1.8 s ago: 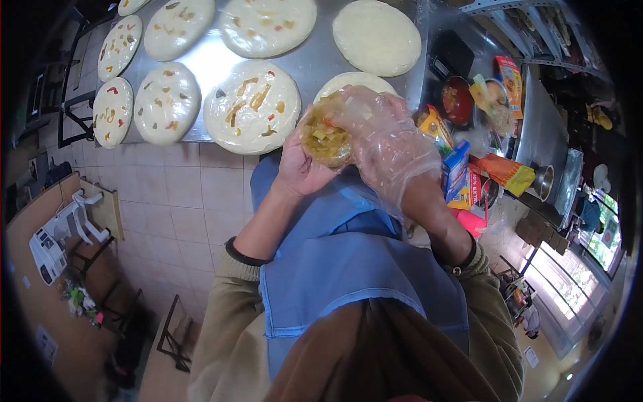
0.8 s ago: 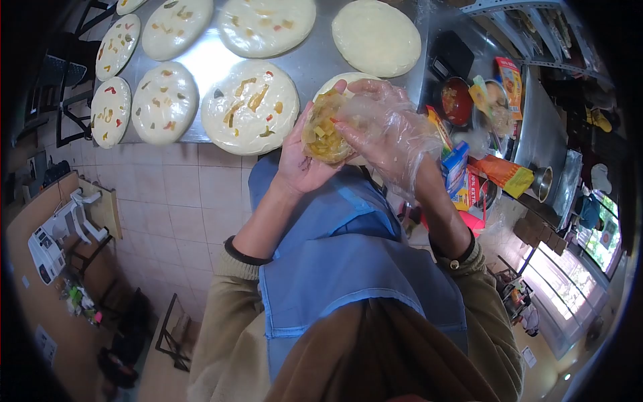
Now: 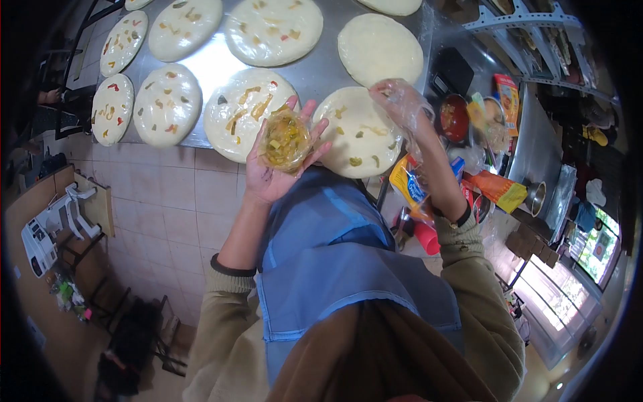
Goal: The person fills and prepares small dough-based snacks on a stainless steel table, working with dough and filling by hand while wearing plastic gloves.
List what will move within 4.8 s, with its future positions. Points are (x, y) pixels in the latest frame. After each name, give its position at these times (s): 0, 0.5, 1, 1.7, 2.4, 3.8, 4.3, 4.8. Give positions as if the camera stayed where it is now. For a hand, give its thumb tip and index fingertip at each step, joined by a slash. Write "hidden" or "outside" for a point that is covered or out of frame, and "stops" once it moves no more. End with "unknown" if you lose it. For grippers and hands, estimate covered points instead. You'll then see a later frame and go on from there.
small plastic bag of candied fruit: (284, 140) (252, 130) (262, 105) (329, 114) (353, 123) (368, 71) (369, 65) (368, 73)
red candied fruit piece: (371, 90) (302, 21) stops
left hand: (267, 121)/(295, 99) (229, 112)/(254, 85) (242, 88)/(275, 65) (306, 90)/(348, 83) (327, 96)/(367, 87) (355, 39)/(393, 43) (351, 43)/(390, 45) (355, 49)/(390, 53)
right hand: (373, 93)/(375, 90) (307, 19)/(306, 16) (284, 92)/(267, 69) (361, 109)/(361, 92) (369, 126)/(365, 115) (392, 90)/(384, 66) (399, 72)/(391, 50) (390, 93)/(384, 69)

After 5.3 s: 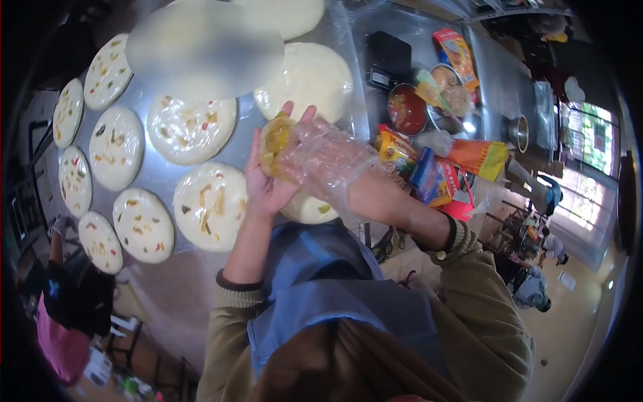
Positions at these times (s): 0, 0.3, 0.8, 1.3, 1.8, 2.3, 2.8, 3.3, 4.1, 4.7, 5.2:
small plastic bag of candied fruit: (278, 147) (277, 138) (248, 138) (254, 140) (266, 156) (271, 150) (266, 129) (239, 133) (249, 149) (250, 149) (223, 156)
olive-yellow candied fruit piece: hidden hidden (329, 62) (337, 80) stops
curved orange candied fruit piece: hidden hidden hidden hidden hidden hidden (269, 79) (282, 57) stops
yellow candied fruit piece: hidden hidden hidden hidden hidden hidden hidden hidden hidden (263, 138) (275, 90)
left hand: (261, 127)/(293, 104) (253, 120)/(283, 99) (221, 121)/(249, 97) (226, 122)/(255, 97) (242, 129)/(279, 102) (244, 126)/(283, 101) (236, 113)/(268, 88) (209, 115)/(241, 88) unknown
right hand: (301, 176)/(290, 157) (291, 124)/(292, 119) (335, 59)/(339, 59) (337, 95)/(343, 91) (302, 166)/(278, 142) (300, 152)/(284, 130) (278, 81)/(276, 76) (282, 56)/(286, 50) (280, 173)/(268, 156) (258, 149)/(259, 130) (272, 91)/(274, 87)

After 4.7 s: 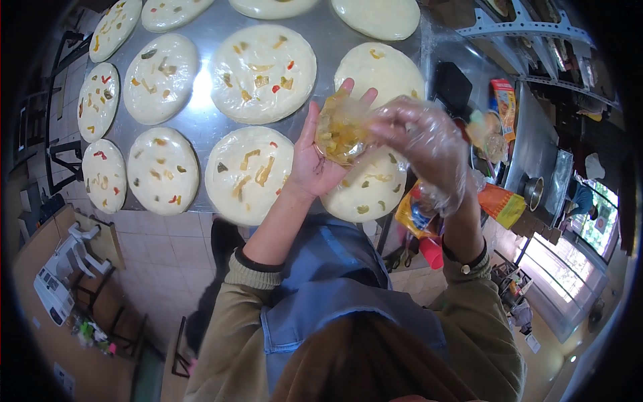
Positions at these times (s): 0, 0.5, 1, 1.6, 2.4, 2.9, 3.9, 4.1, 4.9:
small plastic bag of candied fruit: (343, 131) (309, 126) (326, 133) (351, 143) (346, 124) (318, 118) (343, 129) (348, 127) (342, 117)
yellow candied fruit piece: (368, 126) (364, 82) (365, 86) stops
left hand: (311, 101)/(349, 82) (284, 99)/(318, 79) (312, 103)/(354, 89) (329, 110)/(370, 99) (318, 98)/(355, 86) (297, 94)/(332, 80) (323, 102)/(364, 91) (324, 100)/(364, 90) (318, 86)/(357, 75)
right hand: (375, 137)/(377, 118) (366, 82)/(367, 80) (351, 155)/(337, 117) (377, 149)/(372, 133) (386, 95)/(370, 102) (393, 78)/(397, 76) (359, 134)/(356, 116) (375, 129)/(372, 114) (412, 69)/(413, 65)

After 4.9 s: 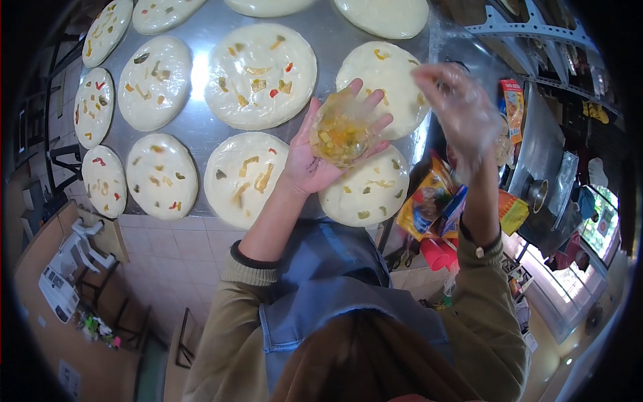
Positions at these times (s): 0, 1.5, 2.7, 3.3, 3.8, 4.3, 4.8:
small plastic bag of candied fruit: (342, 131) (378, 173) (362, 161) (362, 152) (361, 148) (361, 153) (364, 152)
left hand: (316, 97)/(359, 83) (350, 136)/(388, 117) (340, 130)/(376, 112) (339, 120)/(378, 103) (340, 117)/(376, 99) unknown
right hand: (420, 81)/(420, 74) (411, 177)/(407, 159) (373, 164)/(377, 149) (383, 152)/(386, 131) (387, 155)/(395, 142) (385, 156)/(388, 143) (393, 193)/(391, 173)

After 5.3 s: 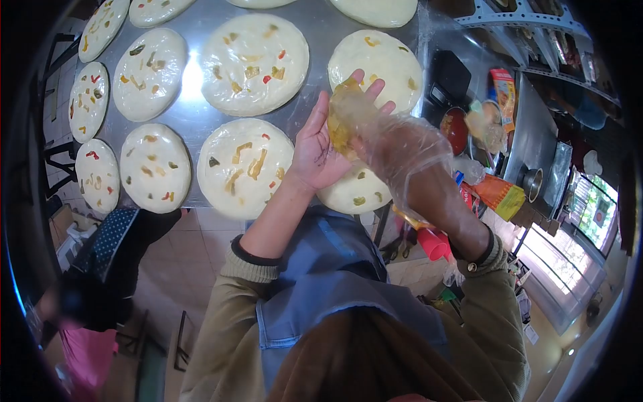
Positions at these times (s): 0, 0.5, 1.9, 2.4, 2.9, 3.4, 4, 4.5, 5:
small plastic bag of candied fruit: (348, 121) (344, 122) (365, 121) (348, 115) (330, 118) (349, 126) (353, 126) (359, 123) (362, 120)
small yellow candied fruit piece: hidden hidden hidden (412, 95) (392, 100) stops
left hand: (324, 92)/(362, 76) (329, 96)/(367, 77) (347, 91)/(379, 75) (332, 90)/(360, 73) (315, 94)/(343, 73) (336, 106)/(367, 89) (343, 101)/(372, 83) (340, 95)/(375, 79) (346, 93)/(376, 77)
right hand: (378, 161)/(366, 134) (363, 157)/(349, 122) (391, 125)/(388, 119) (420, 90)/(408, 95) (408, 93)/(407, 87) (380, 137)/(374, 107) (376, 146)/(369, 116) (387, 122)/(386, 110) (379, 130)/(382, 113)

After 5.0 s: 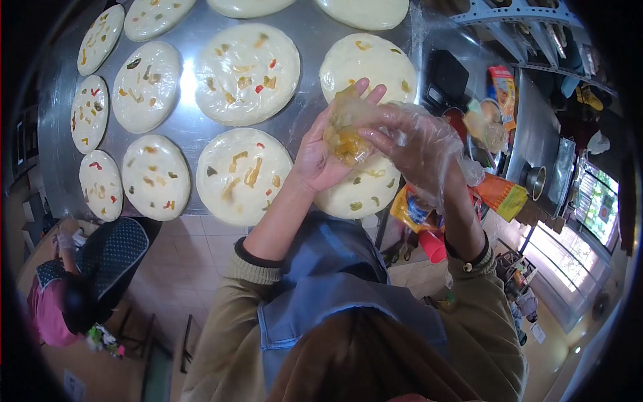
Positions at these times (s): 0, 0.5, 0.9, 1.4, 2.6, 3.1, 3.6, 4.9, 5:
small plastic bag of candied fruit: (349, 128) (350, 127) (348, 129) (346, 129) (327, 130) (317, 130) (307, 130) (365, 161) (366, 162)
small yellow candied fruit piece: hidden (399, 72) (386, 77) stops
olive-green candied fruit piece: hidden hidden hidden hidden (397, 89) (358, 56) (351, 65) stops
left hand: (332, 101)/(363, 83) (335, 103)/(363, 85) (329, 97)/(365, 85) (330, 100)/(371, 90) (309, 107)/(344, 94) unknown
right hand: (365, 138)/(368, 121) (406, 74)/(403, 74) (406, 85)/(405, 74) (382, 161)/(368, 136) (406, 100)/(403, 90) (366, 55)/(364, 52) (374, 75)/(374, 69) (407, 192)/(410, 152) (408, 192)/(408, 152)

